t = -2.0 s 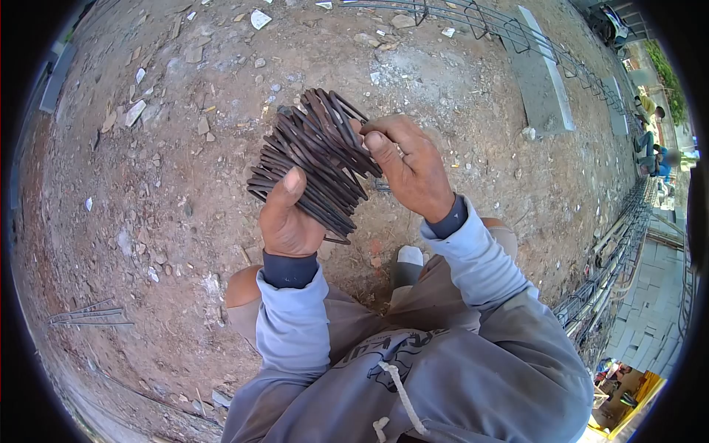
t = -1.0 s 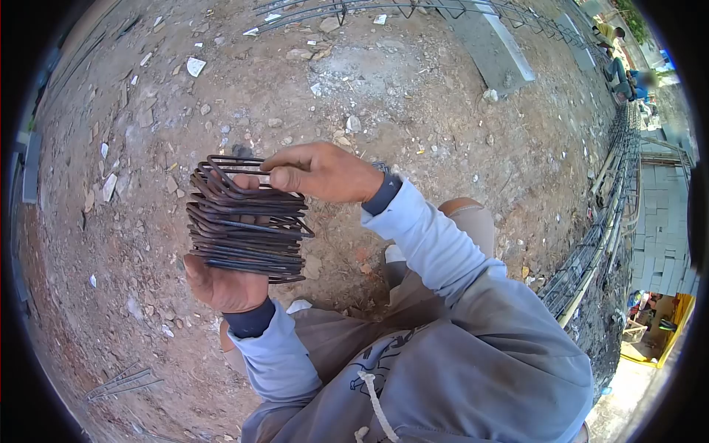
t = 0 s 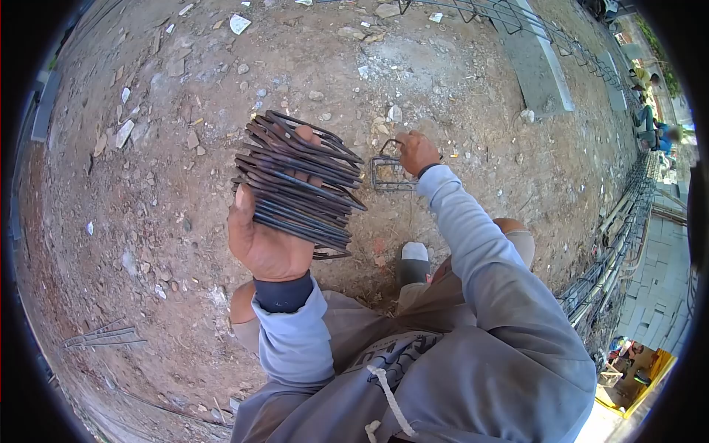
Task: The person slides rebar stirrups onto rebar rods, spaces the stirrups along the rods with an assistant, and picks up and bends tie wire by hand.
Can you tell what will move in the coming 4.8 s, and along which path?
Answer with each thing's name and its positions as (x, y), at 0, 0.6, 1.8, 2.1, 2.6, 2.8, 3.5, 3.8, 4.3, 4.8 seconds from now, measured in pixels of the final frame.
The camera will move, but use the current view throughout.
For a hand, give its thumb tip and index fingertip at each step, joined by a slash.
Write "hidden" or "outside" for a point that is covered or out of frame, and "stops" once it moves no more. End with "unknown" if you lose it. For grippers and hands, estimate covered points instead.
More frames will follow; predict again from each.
large bundle of rebar stirrups: (299, 183) (309, 188) (296, 196) (306, 195) (312, 193) (326, 195) (330, 198) (335, 181) (276, 203) (216, 232)
rectangular rebar stirrup: (405, 154) (398, 172) (313, 135) (331, 133) (318, 131) hidden hidden hidden hidden hidden
left hand: (236, 190)/(275, 134) (271, 187)/(299, 141) (244, 203)/(280, 162) (244, 205)/(285, 159) (245, 214)/(283, 162) (243, 210)/(285, 164) (242, 195)/(286, 150) (235, 188)/(297, 132) (209, 218)/(249, 161) (171, 244)/(217, 181)
right hand: (401, 146)/(401, 143) (394, 171)/(387, 160) (352, 171)/(338, 148) (351, 173)/(341, 128) (334, 176)/(341, 141) (329, 170)/(345, 143) (334, 153)/(346, 148) (427, 61)/(400, 87) (373, 177)/(376, 175) (384, 168)/(393, 166)

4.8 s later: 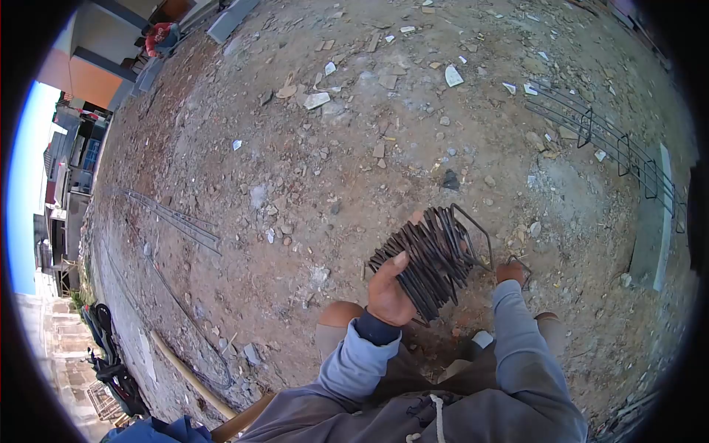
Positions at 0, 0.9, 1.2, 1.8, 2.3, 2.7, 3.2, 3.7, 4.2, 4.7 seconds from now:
large bundle of rebar stirrups: (427, 261) hidden hidden hidden hidden hidden hidden outside outside (161, 3)

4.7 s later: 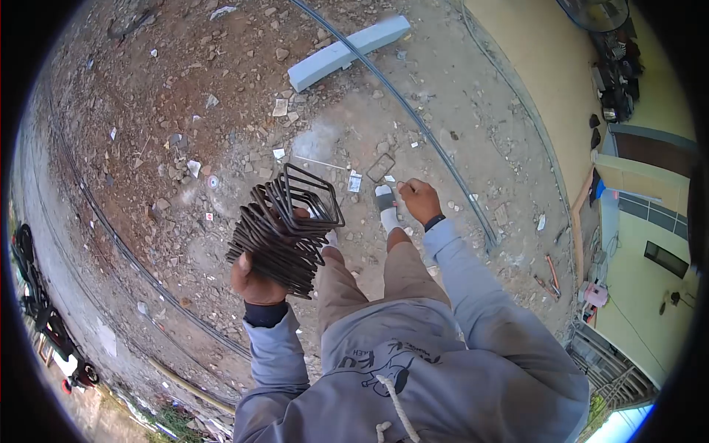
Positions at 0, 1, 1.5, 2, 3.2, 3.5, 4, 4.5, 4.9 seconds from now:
large bundle of rebar stirrups: (284, 233) (342, 143) (332, 133) (264, 219) (496, 365) (521, 369) (538, 363) (570, 324) (582, 318)
rectangular rebar stirrup: (381, 167) (381, 161) (406, 144) (418, 183) (520, 311) (542, 343) hidden hidden hidden
left hand: (238, 259)/(269, 214) (315, 137)/(334, 135) (292, 125)/(319, 116) (186, 213)/(258, 161) (513, 394)/(528, 368) (533, 373)/(538, 358) (553, 352)/(551, 351) (579, 308)/(575, 313) (590, 312)/(586, 314)
right hand: (401, 187)/(404, 193) (375, 173)/(377, 171) (422, 140)/(418, 142) (448, 191)/(439, 179) (516, 340)/(522, 324) (532, 361)/(545, 352) (551, 358)/(544, 352) (575, 331)/(575, 320) (587, 318)/(582, 313)

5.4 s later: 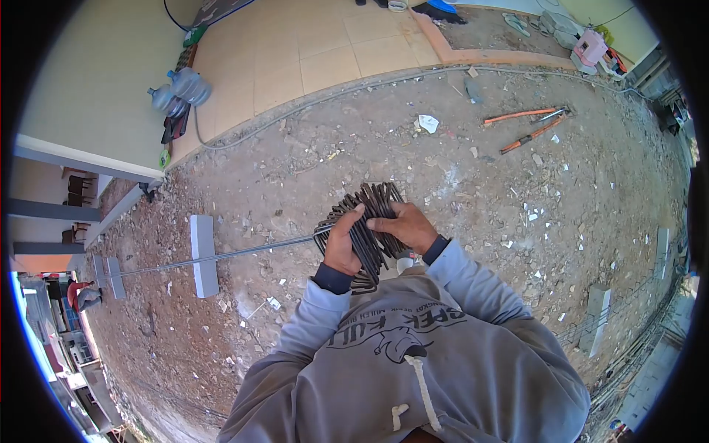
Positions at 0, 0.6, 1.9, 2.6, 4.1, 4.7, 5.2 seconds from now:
large bundle of rebar stirrups: (363, 230) (347, 238) (319, 253) (313, 255) (302, 264) (307, 255) (314, 254)
small bundle of rebar stirrups: hidden (398, 224) (378, 230) (376, 229) (323, 238) stops
left hand: (358, 209)/(373, 207) (353, 215)/(367, 220) (324, 249)/(330, 252) (322, 251)/(327, 255) (309, 259)/(313, 261) (316, 251)/(320, 253) (324, 250)/(327, 253)
right hand: (372, 224)/(372, 216) (395, 216)/(395, 219) (371, 221)/(374, 226) (367, 222)/(370, 226) (318, 237)/(325, 236) (325, 234)/(330, 240) (348, 232)/(351, 236)

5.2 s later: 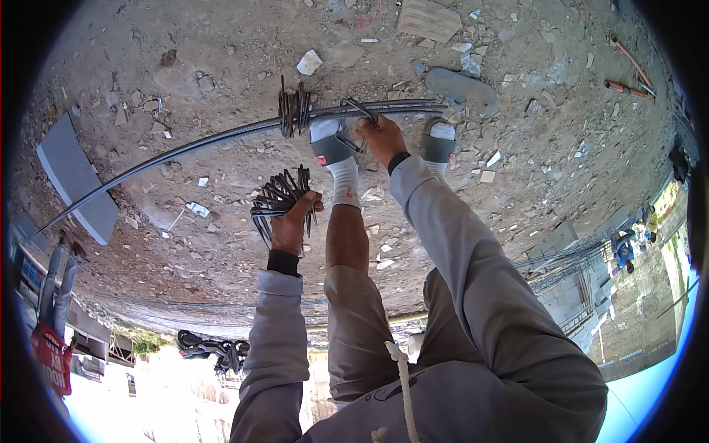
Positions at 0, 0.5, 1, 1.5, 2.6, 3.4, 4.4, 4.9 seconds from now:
large bundle of rebar stirrups: (284, 203) (332, 198) (362, 195) (414, 185) (477, 104) (467, 99) (373, 105) (350, 126)
bunch of long rebar rods: (188, 146) (188, 146) (188, 146) (188, 146) (188, 146) (188, 146) (197, 149) (232, 143)
left hand: (309, 194)/(316, 195) (343, 193)/(349, 197) (358, 196)/(366, 196) (406, 208)/(404, 193) (466, 130)/(467, 127) (463, 124)/(461, 126) (374, 129)/(376, 123) (362, 150)/(356, 145)
right hand: (361, 120)/(362, 126) (454, 118)/(450, 125) (365, 119)/(371, 122) (420, 149)/(407, 168) (471, 102)/(463, 109) (464, 103)/(457, 111) (394, 109)/(395, 106) (405, 133)/(408, 125)

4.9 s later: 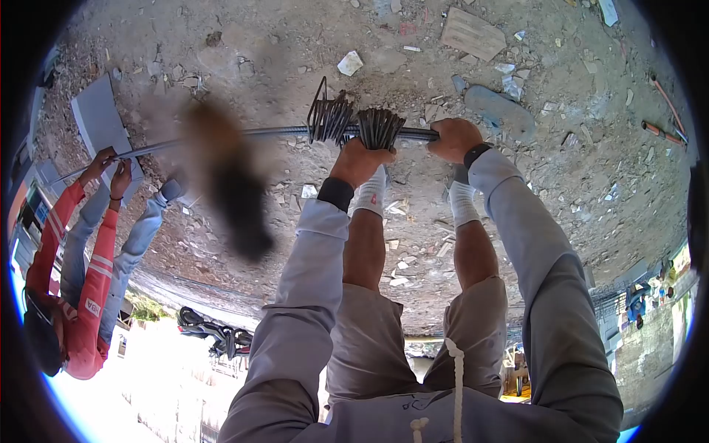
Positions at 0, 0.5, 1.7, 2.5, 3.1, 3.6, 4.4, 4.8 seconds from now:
large bundle of rebar stirrups: (379, 127) (284, 154) (231, 222) stops
bunch of long rebar rods: (266, 133) (177, 171) (148, 238) (174, 227) (154, 243) (156, 251) (160, 248) (149, 258)
left hand: (390, 156)/(386, 152) (310, 173)/(312, 161) (351, 177)/(380, 154) (348, 137)/(371, 105) (333, 137)/(340, 94) (304, 147)/(299, 116) (306, 145)/(306, 113) (304, 151)/(315, 114)
right hand: (437, 146)/(441, 139) (438, 169)/(448, 159) (437, 194)/(453, 192) (426, 183)/(443, 177) (441, 227)/(464, 206) (437, 223)/(456, 204) (436, 205)/(452, 190) (437, 205)/(457, 187)

